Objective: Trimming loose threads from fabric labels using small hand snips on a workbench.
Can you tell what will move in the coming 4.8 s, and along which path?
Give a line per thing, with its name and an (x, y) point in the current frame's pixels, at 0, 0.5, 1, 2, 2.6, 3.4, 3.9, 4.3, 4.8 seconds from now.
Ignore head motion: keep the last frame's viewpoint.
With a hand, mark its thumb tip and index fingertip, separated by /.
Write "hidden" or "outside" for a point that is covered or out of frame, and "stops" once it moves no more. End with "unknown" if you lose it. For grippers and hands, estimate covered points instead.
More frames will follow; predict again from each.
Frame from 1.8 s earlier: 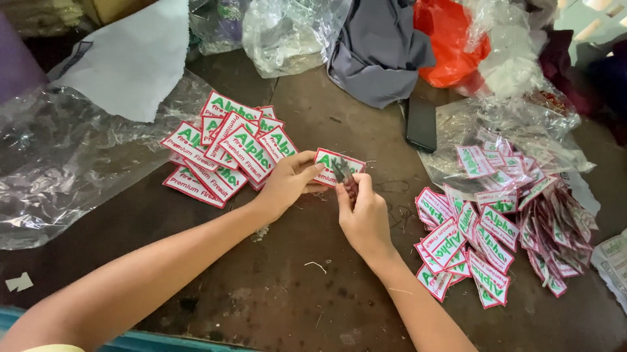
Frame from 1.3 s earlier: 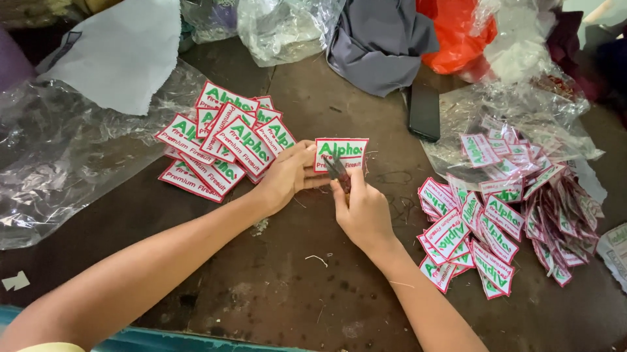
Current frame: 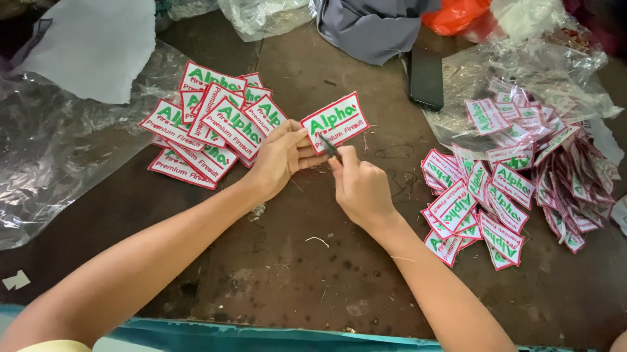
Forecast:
white Alpha fabric label with red border: (335, 123) (340, 120) (341, 120) (343, 129) (342, 138) (341, 133) (343, 129) (349, 138) (340, 129)
small thread snips with yellow handle: (333, 152) (336, 149) (337, 149) (342, 144) (343, 147) stops
left hand: (306, 128)/(307, 132) (313, 132)/(320, 121) (308, 124)/(313, 127) (319, 138)/(323, 131) (319, 142)/(327, 137) (317, 143)/(322, 129) (323, 146)/(331, 122) (324, 150)/(334, 143) (316, 141)/(319, 136)
right hand: (332, 163)/(340, 156) (333, 161)/(346, 148) (332, 160)/(345, 148) (340, 159)/(353, 145) (338, 156)/(349, 148) stops

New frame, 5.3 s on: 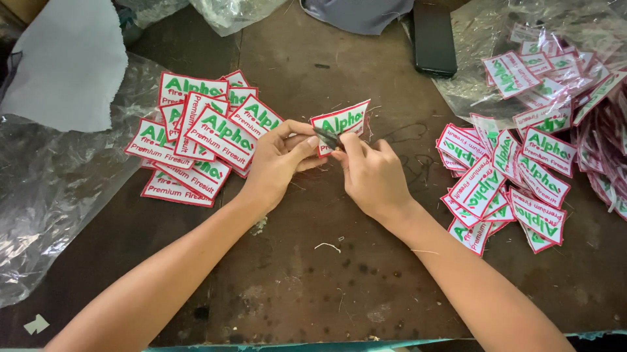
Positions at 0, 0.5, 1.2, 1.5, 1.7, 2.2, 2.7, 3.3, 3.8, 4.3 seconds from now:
white Alpha fabric label with red border: (340, 127) (328, 141) (324, 149) (313, 143) (309, 148) (309, 149) (310, 146) (321, 121) (316, 112) (313, 115)
small thread snips with yellow handle: (334, 143) (368, 128) (368, 142) (357, 144) (352, 142) (343, 141) (344, 141) (355, 132) (339, 148) (341, 140)
left hand: (314, 140)/(317, 132) (299, 133)/(302, 127) (309, 133)/(312, 126) (311, 134)/(309, 123) (311, 134)/(306, 125) (312, 132)/(308, 117) (311, 129)/(305, 114) (302, 126)/(303, 116) (295, 120)/(296, 108) (318, 138)/(319, 131)
right hand: (333, 154)/(343, 146) (359, 130)/(374, 118) (350, 136)/(353, 150) (334, 143)/(356, 134) (339, 145)/(356, 150) (334, 150)/(349, 153) (337, 146)/(351, 157) (347, 141)/(359, 134) (331, 160)/(347, 153) (334, 154)/(349, 144)

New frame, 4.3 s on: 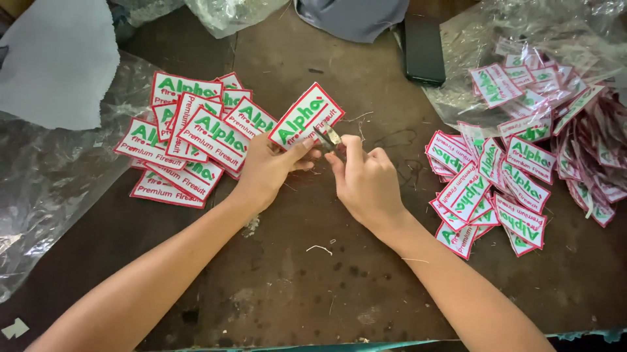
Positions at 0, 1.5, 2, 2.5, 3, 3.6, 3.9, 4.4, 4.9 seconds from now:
white Alpha fabric label with red border: (307, 117) (314, 138) (311, 119) (294, 109) (295, 110) (302, 117) (297, 112) (291, 112) (292, 113)
small thread snips with yellow handle: (334, 143) (375, 133) (368, 139) (344, 141) (346, 143) (346, 139) (346, 141) (337, 153) (330, 154)
left hand: (311, 140)/(312, 134) (310, 156)/(305, 155) (321, 148)/(323, 145) (304, 134)/(308, 142) (303, 135)/(308, 139) (311, 144)/(315, 153) (305, 138)/(310, 144) (299, 135)/(305, 130) (305, 137)/(304, 136)
right hand: (327, 156)/(342, 147) (351, 138)/(350, 153) (338, 142)/(345, 158) (336, 148)/(352, 142) (338, 154)/(355, 140) (340, 149)/(356, 150) (340, 149)/(355, 150) (331, 161)/(346, 160) (322, 165)/(338, 161)

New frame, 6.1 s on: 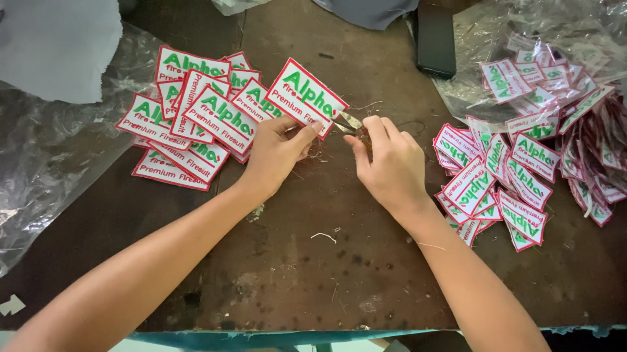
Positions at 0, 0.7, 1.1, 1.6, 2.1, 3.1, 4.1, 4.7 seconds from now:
right hand: (346, 137)/(366, 133) (349, 134)/(361, 140) (339, 140)/(357, 144) (350, 135)/(366, 142) (346, 140)/(362, 145) (345, 140)/(365, 145) (344, 140)/(362, 145) (341, 140)/(359, 146)

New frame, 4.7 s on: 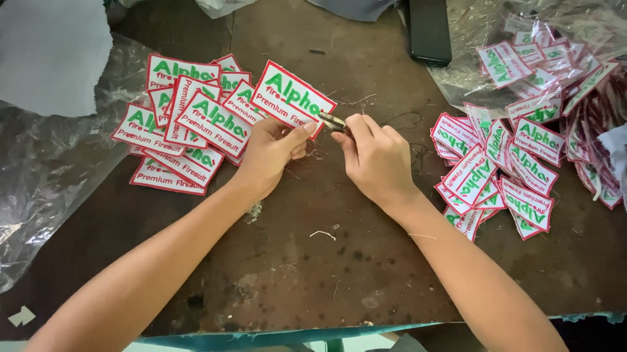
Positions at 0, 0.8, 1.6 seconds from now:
white Alpha fabric label with red border: (293, 100) (295, 106) (322, 113)
small thread snips with yellow handle: (340, 125) (345, 122) (354, 115)
right hand: (332, 134)/(351, 139) (337, 129)/(352, 132) (343, 130)/(358, 114)

